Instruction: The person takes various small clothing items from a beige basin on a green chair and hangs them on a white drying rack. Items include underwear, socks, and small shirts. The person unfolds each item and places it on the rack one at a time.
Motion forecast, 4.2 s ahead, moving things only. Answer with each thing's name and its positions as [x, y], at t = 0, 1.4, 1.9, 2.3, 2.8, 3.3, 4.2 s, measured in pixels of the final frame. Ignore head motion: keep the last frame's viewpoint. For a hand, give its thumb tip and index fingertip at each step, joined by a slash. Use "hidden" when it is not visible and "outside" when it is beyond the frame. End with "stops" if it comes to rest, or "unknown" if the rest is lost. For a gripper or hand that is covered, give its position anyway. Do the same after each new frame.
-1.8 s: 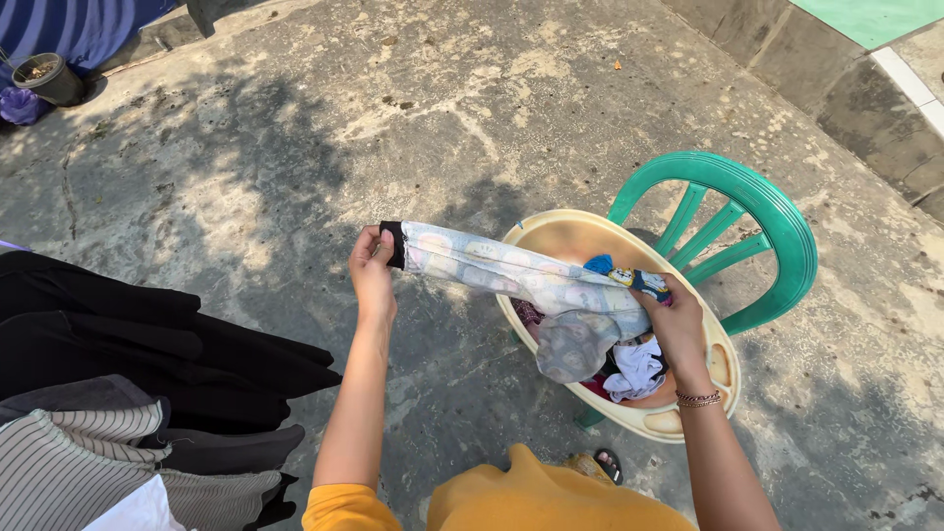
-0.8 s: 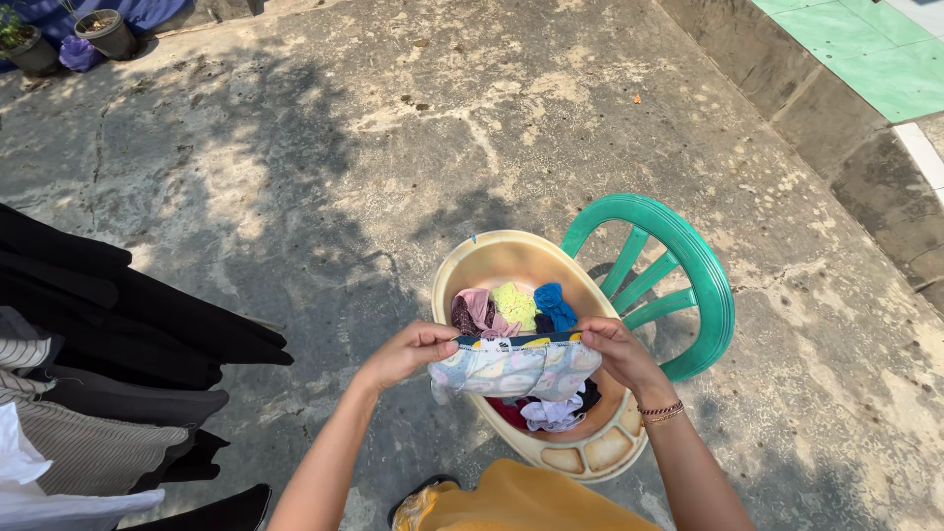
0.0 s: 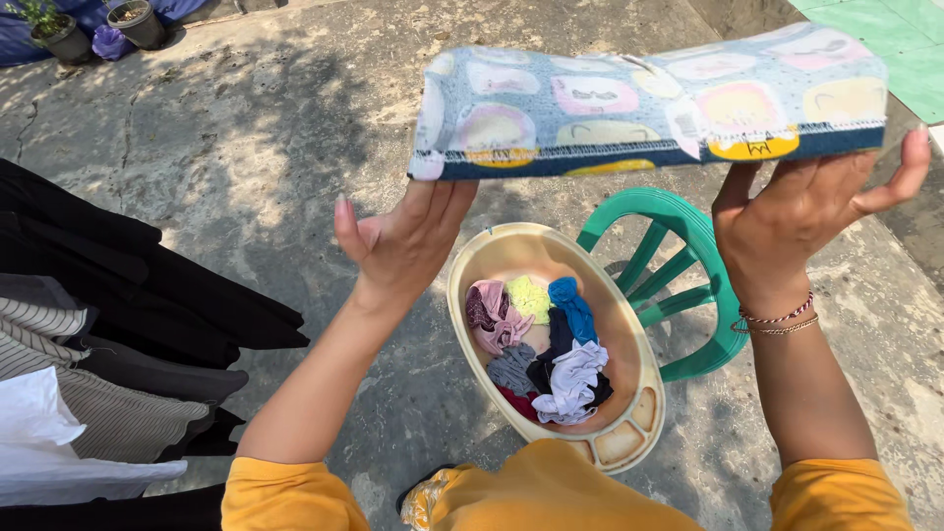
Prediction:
light blue patterned child's pants: [649, 106] [577, 369] outside outside outside outside outside
left hand: [443, 198]/[454, 171] [535, 283]/[558, 268] [642, 516]/[652, 501] outside outside outside outside
right hand: [708, 174]/[736, 144] [685, 461]/[696, 454] outside outside outside outside outside

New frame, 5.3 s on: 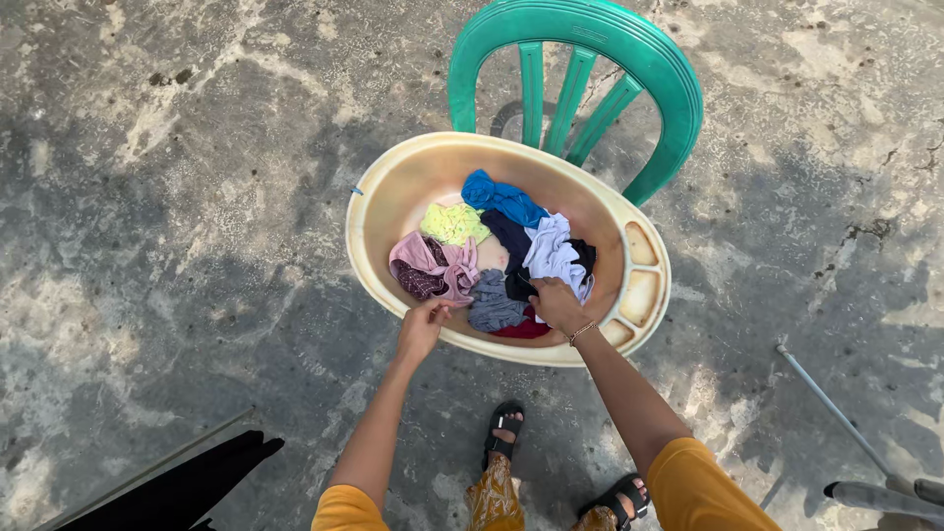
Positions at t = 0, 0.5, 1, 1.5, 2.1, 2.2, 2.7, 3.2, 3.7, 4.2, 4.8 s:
navy blue underwear: [507, 239] [491, 236] [477, 314] [539, 416] [610, 431] [624, 450] [634, 460] [606, 466] outside outside outside
left hand: [446, 309]/[452, 303] [430, 307]/[438, 300] [489, 306]/[478, 288] [525, 330]/[512, 316] [554, 342]/[546, 322] [572, 345]/[550, 312] [586, 381]/[575, 345] [516, 372]/[532, 360] [492, 446]/[504, 394] [506, 414]/[523, 402] [529, 492]/[498, 380]
right hand: [530, 298]/[530, 280] [509, 259]/[513, 254] [488, 299]/[490, 277] [530, 352]/[539, 326] [585, 377]/[582, 362] [599, 374]/[594, 354] [681, 311]/[681, 262] [622, 334]/[602, 331] [612, 360]/[568, 346] [765, 409]/[665, 400] [591, 442]/[571, 403]

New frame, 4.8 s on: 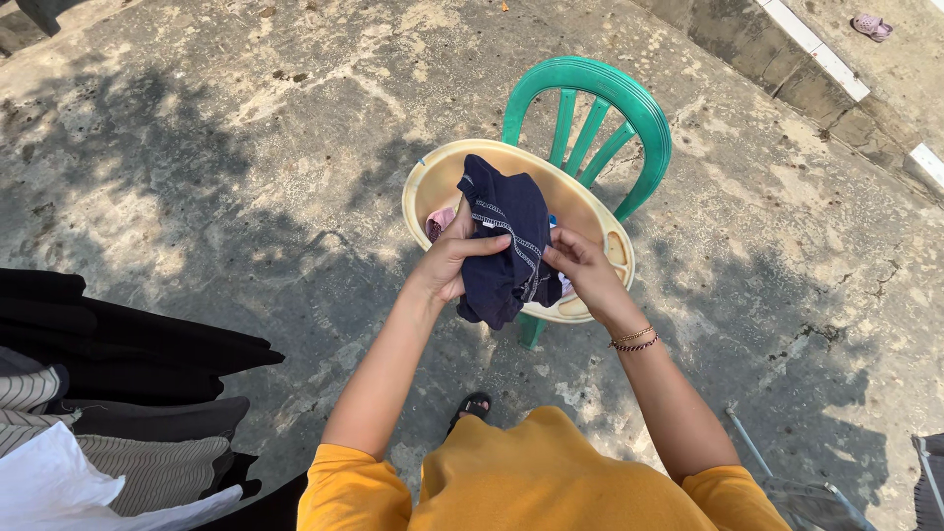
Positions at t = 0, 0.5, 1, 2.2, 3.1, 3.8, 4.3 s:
navy blue underwear: [504, 243] [485, 234] [471, 268] [555, 117] [564, 304] [702, 297] [739, 387]
left hand: [500, 238]/[498, 186] [470, 206]/[499, 204] [430, 207]/[455, 217] [457, 114]/[434, 105] [508, 253]/[522, 245] [731, 221]/[748, 206] [657, 344]/[681, 331]
right hand: [544, 242]/[536, 229] [529, 253]/[526, 249] [507, 284]/[499, 285] [678, 145]/[676, 118] [637, 371]/[616, 345] [685, 351]/[707, 354] [827, 348]/[831, 372]

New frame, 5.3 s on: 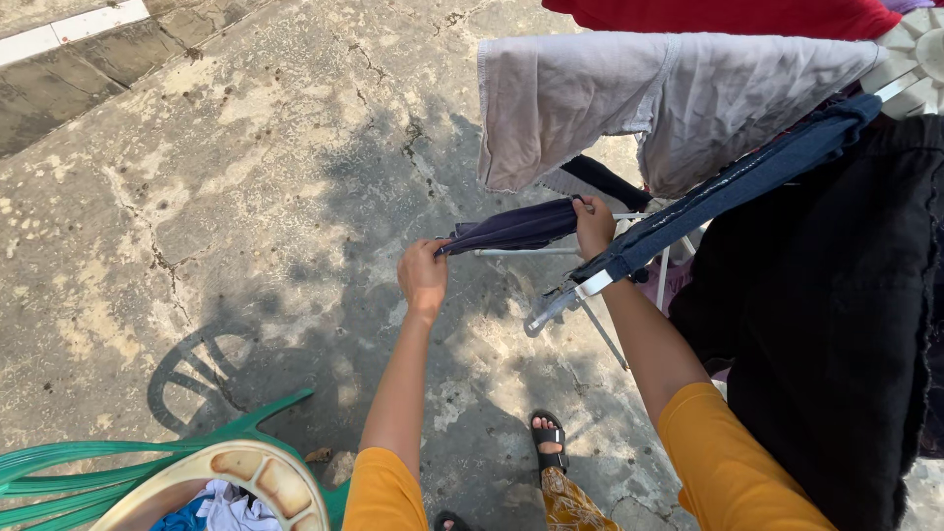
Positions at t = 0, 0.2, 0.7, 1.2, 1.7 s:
light blue patterned child's pants: [549, 310] [549, 310] [549, 310] [650, 288] hidden
navy blue underwear: [512, 227] [535, 230] [513, 230] [595, 305] [791, 343]
white rotary drying rack: [701, 221] [701, 221] [701, 221] [707, 211] [688, 206]
left hand: [444, 252]/[447, 239] [471, 221]/[470, 209] [467, 253]/[461, 242] [540, 355]/[546, 346] [508, 387]/[514, 376]
right hand: [574, 199]/[578, 199] [604, 197]/[611, 198] [513, 226]/[520, 201] [586, 334]/[598, 340] [614, 362]/[615, 358]

